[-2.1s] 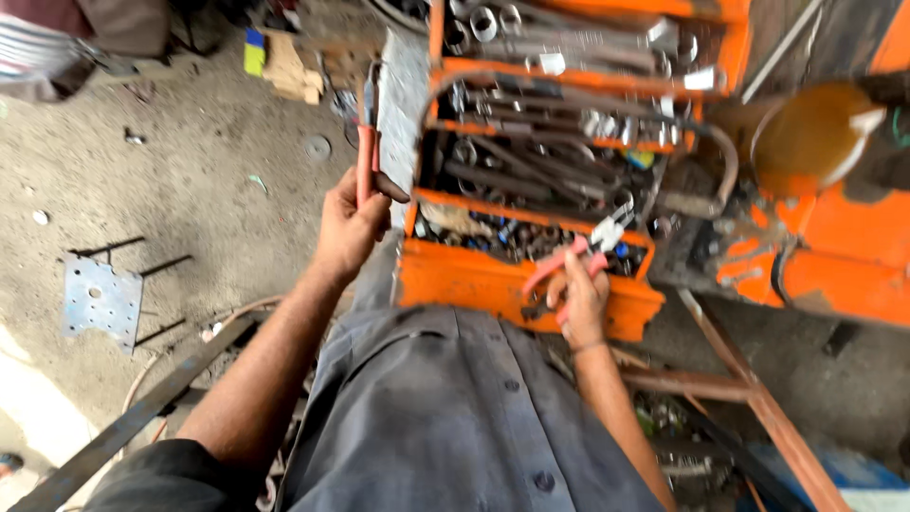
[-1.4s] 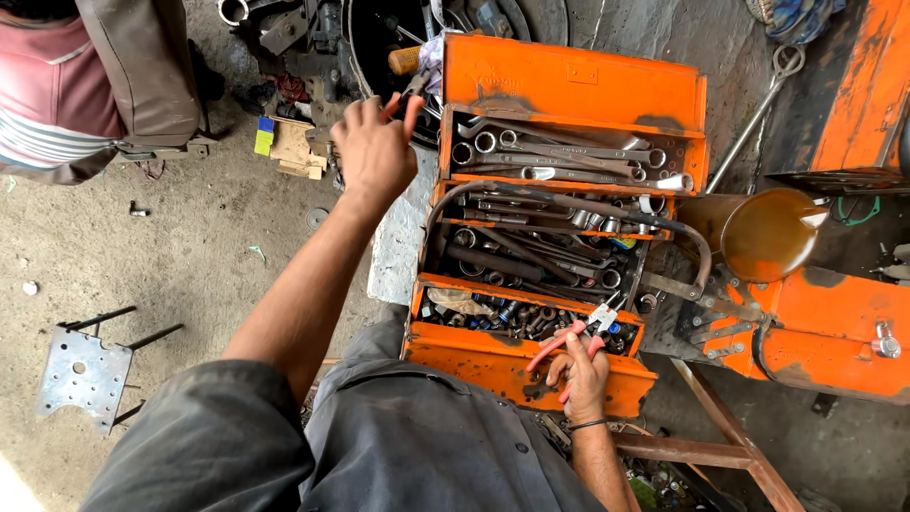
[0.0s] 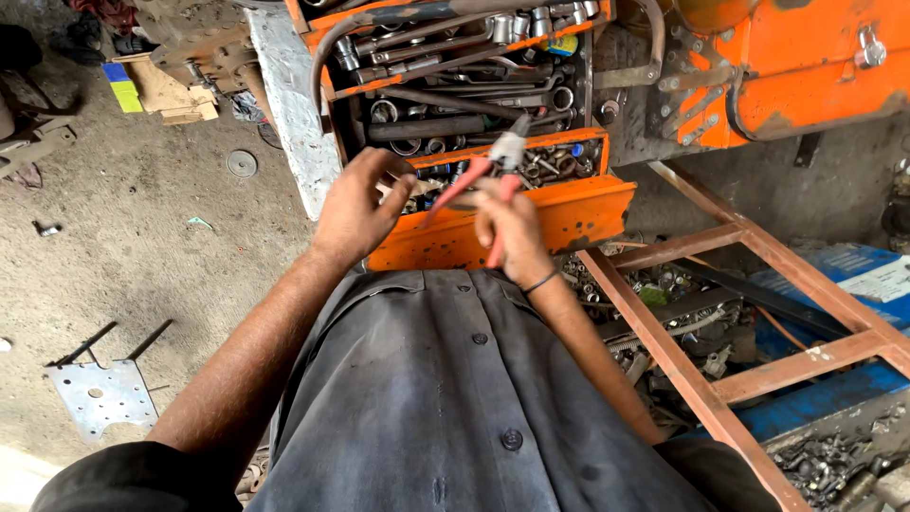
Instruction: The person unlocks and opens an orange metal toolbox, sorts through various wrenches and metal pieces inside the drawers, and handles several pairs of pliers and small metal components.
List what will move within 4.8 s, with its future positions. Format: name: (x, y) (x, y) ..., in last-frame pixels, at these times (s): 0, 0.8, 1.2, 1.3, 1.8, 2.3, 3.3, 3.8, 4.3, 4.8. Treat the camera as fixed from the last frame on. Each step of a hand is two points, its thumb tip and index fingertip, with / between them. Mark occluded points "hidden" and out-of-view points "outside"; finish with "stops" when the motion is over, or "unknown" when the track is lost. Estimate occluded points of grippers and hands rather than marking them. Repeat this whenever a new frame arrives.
red-handled circlip pliers with silver tips: (488, 174) (382, 166) (296, 164) (325, 182) (350, 182) (337, 181) (341, 195) (340, 194) (330, 198) (331, 190)
orange metal cantilever toolbox: (469, 107) (469, 107) (467, 118) (472, 126) (465, 133) (443, 140) (448, 134) (437, 135) (421, 139) (415, 135)
small translucent plastic bag: (399, 205) (399, 205) (399, 205) (399, 205) (399, 205) (399, 205) (399, 205) (399, 205) (489, 188) (494, 169)
left hand: (412, 182)/(401, 178) (387, 152)/(383, 151) (309, 149)/(309, 134) (333, 172)/(322, 158) (368, 178)/(341, 161) (356, 168)/(325, 168) (357, 187)/(334, 177) (352, 196)/(323, 182) (345, 201)/(309, 192) (344, 200)/(309, 187)
right hand: (482, 196)/(465, 185) (418, 236)/(413, 179) (504, 142)/(502, 136) (504, 140)/(502, 135) (480, 137)/(473, 131) (550, 113)/(535, 114) (469, 112)/(462, 105) (401, 154)/(377, 141) (397, 175)/(381, 170) (407, 168)/(389, 166)

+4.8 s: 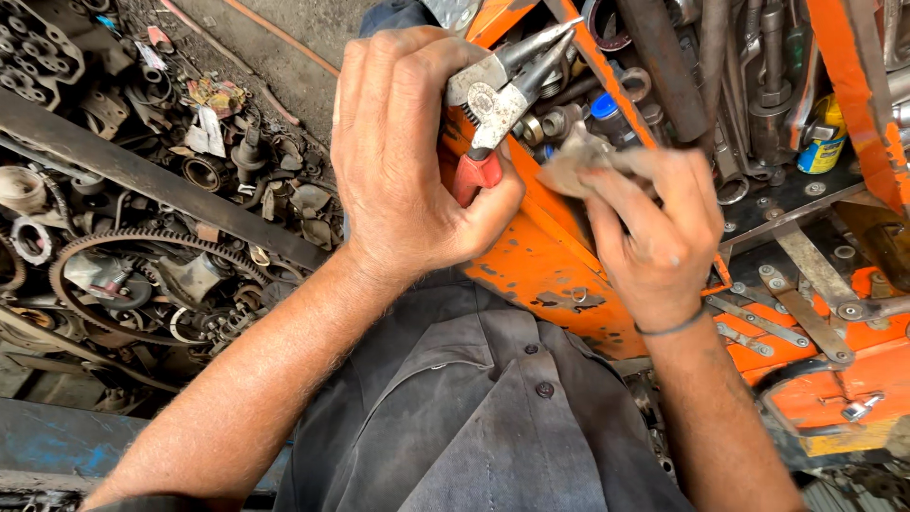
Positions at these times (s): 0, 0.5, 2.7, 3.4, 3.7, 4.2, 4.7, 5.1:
red-handled circlip pliers with silver tips: (489, 125) (460, 118) hidden hidden hidden hidden hidden hidden
orange metal cantilever toolbox: (668, 156) (706, 145) (653, 147) (625, 154) (627, 148) (606, 147) (633, 124) (596, 154)
small translucent plastic bag: (580, 164) (600, 92) (433, 215) (433, 215) (516, 215) (541, 224) (530, 235) (566, 226)
left hand: (480, 155)/(463, 68) (472, 145)/(452, 54) (421, 169)/(367, 103) (416, 220)/(393, 140) (411, 203)/(376, 166) (366, 236)/(333, 183) (436, 225)/(383, 143) (304, 201)/(314, 221)
right hand: (597, 187)/(593, 167) (607, 190)/(690, 78) (692, 294)/(736, 224) (687, 266)/(724, 214) (665, 191)/(666, 123) (663, 194)/(670, 157) (639, 226)/(640, 188) (687, 211)/(684, 200)

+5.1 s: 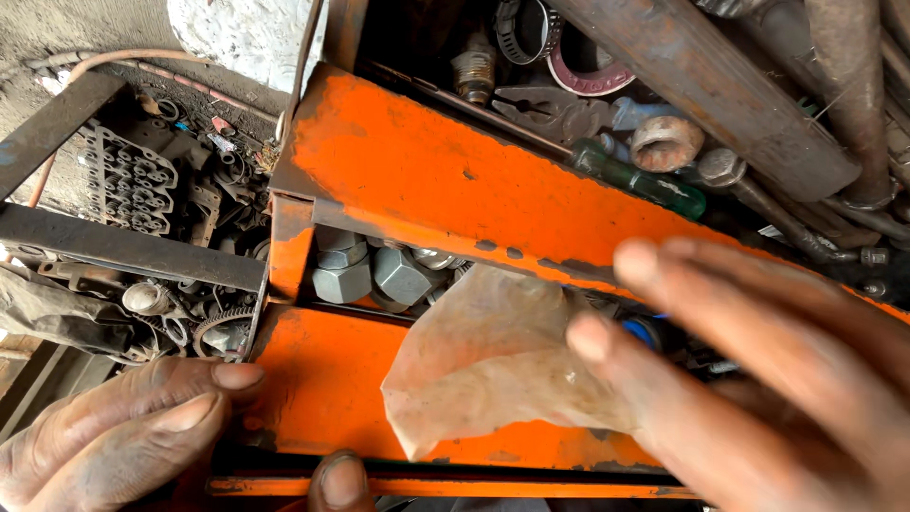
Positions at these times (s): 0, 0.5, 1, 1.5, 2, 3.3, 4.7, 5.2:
orange metal cantilever toolbox: (555, 220) (557, 215) (555, 215) (554, 217) (554, 215) (592, 240) hidden outside
small translucent plastic bag: (498, 358) (443, 303) (447, 326) (439, 354) (432, 326) (427, 308) stops
left hand: (193, 399)/(236, 389) (283, 437)/(210, 380) (236, 433)/(199, 386) (200, 406)/(214, 383) (323, 399)/(193, 379) (320, 411)/(161, 395) outside outside
right hand: (629, 368)/(613, 360) (564, 351)/(557, 326) (552, 378)/(514, 305) (541, 292)/(589, 239) (527, 295)/(507, 220) (576, 416)/(567, 378) outside/(437, 500) outside/(440, 483)

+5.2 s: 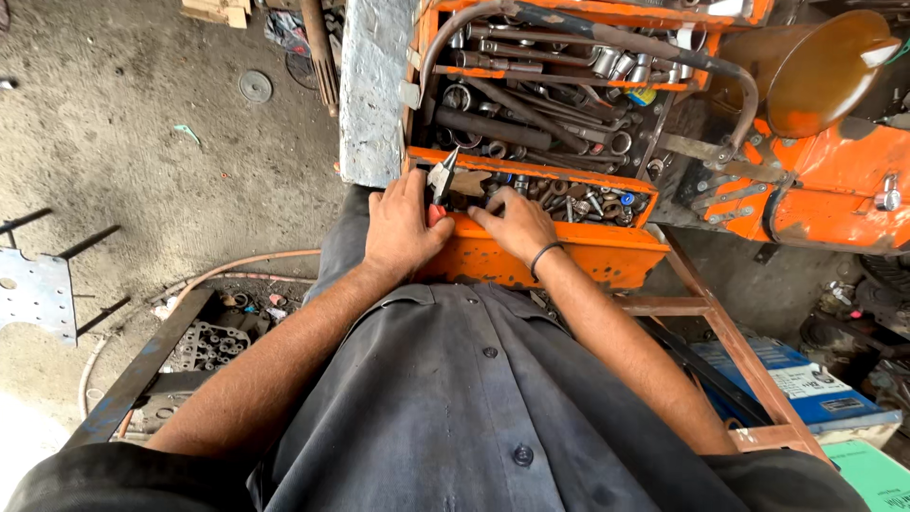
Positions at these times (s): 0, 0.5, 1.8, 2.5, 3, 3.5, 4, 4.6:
red-handled circlip pliers with silver tips: (438, 196) (441, 195) (451, 172) (462, 206) (448, 198) (413, 181) (474, 136) (437, 131)
orange metal cantilever toolbox: (552, 128) (548, 138) (598, 13) (634, 35) (617, 18) (613, 32) (617, 48) (617, 48)
small translucent plastic bag: (471, 182) (471, 182) (471, 182) (471, 182) (471, 182) (471, 182) (471, 182) (460, 129)
green-handled screwdriver: hidden hidden hidden hidden hidden (532, 166) (581, 131) (521, 126)
left hand: (445, 222)/(424, 189) (449, 221)/(428, 188) (468, 182)/(443, 170) (487, 218)/(457, 206) (468, 211)/(448, 189) (435, 195)/(417, 167) (491, 150)/(476, 132) (454, 146)/(453, 133)
right hand: (475, 212)/(496, 214) (474, 207)/(497, 212) (496, 154)/(509, 136) (501, 171)/(504, 167) (495, 206)/(499, 199) (578, 164)/(578, 157) (607, 141)/(599, 130) (533, 142)/(548, 124)

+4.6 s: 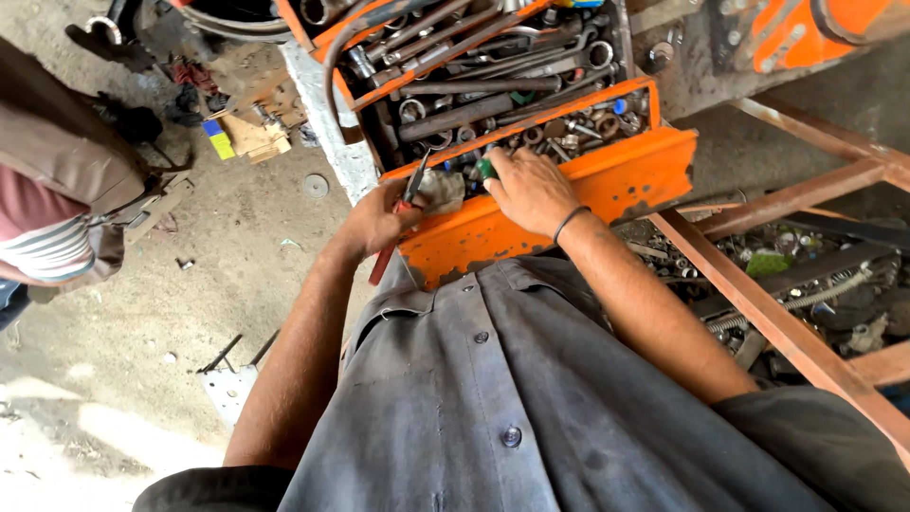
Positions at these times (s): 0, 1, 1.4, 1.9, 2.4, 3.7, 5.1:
red-handled circlip pliers with silver tips: (404, 208) (390, 219) (375, 198) (379, 177) (455, 100) stops
orange metal cantilever toolbox: (491, 107) (491, 107) (491, 107) (491, 107) (472, 91) (474, 93) (501, 99)
small translucent plastic bag: (442, 189) (428, 195) (416, 198) (437, 208) (437, 208) (437, 208) hidden
green-handled screwdriver: (486, 168) (464, 147) (428, 148) (620, 115) (581, 124) (626, 252) (589, 90)
left hand: (417, 215)/(421, 202) (423, 208)/(417, 209) (397, 191)/(386, 190) (412, 185)/(394, 156) (457, 138)/(442, 117) (421, 308)/(422, 330) (392, 270)/(400, 270)
right hand: (486, 184)/(495, 163) (460, 159)/(455, 169) (428, 166)/(440, 174) (585, 139)/(591, 135) (571, 143)/(584, 141) (621, 247)/(603, 251) (576, 87)/(582, 64)

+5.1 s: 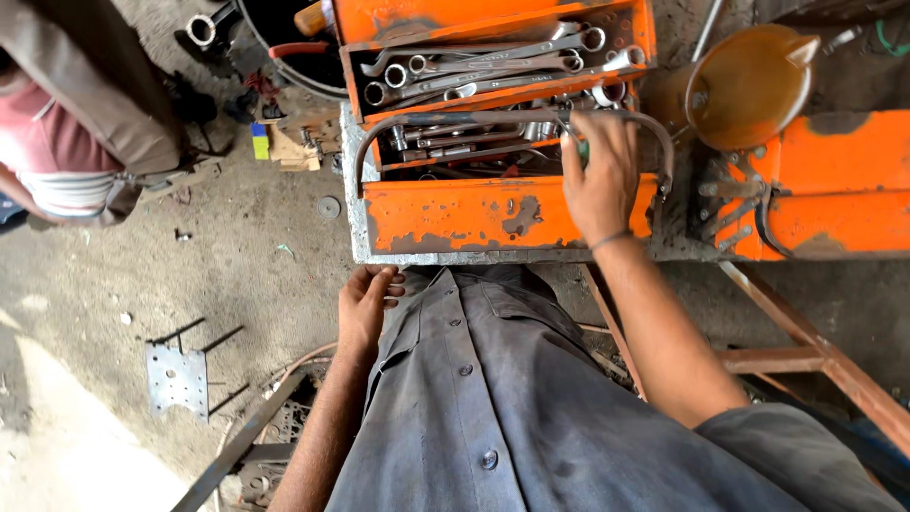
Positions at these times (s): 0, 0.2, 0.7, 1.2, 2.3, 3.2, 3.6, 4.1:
orange metal cantilever toolbox: (505, 128) (506, 128) (456, 131) (428, 127) (415, 106) stops
green-handled screwdriver: (577, 142) (565, 115) (525, 213) (510, 213) (439, 156) (458, 187) (421, 252) (561, 134)
L-shaped steel socket wrench: hidden hidden hidden hidden hidden (443, 168) (407, 207) (364, 219)
left hand: (387, 271)/(394, 273) (383, 268)/(391, 271) (336, 232)/(339, 234) (395, 216)/(390, 216) (383, 180)/(378, 158) (383, 148)/(377, 140) (416, 148)/(436, 165) (402, 187)/(386, 206)
right hand: (568, 138)/(574, 122) (549, 109)/(561, 107) (512, 211)/(513, 205) (504, 211)/(499, 204) (453, 163)/(456, 135) (460, 171)/(434, 166) (425, 227)/(405, 218) (557, 127)/(548, 116)

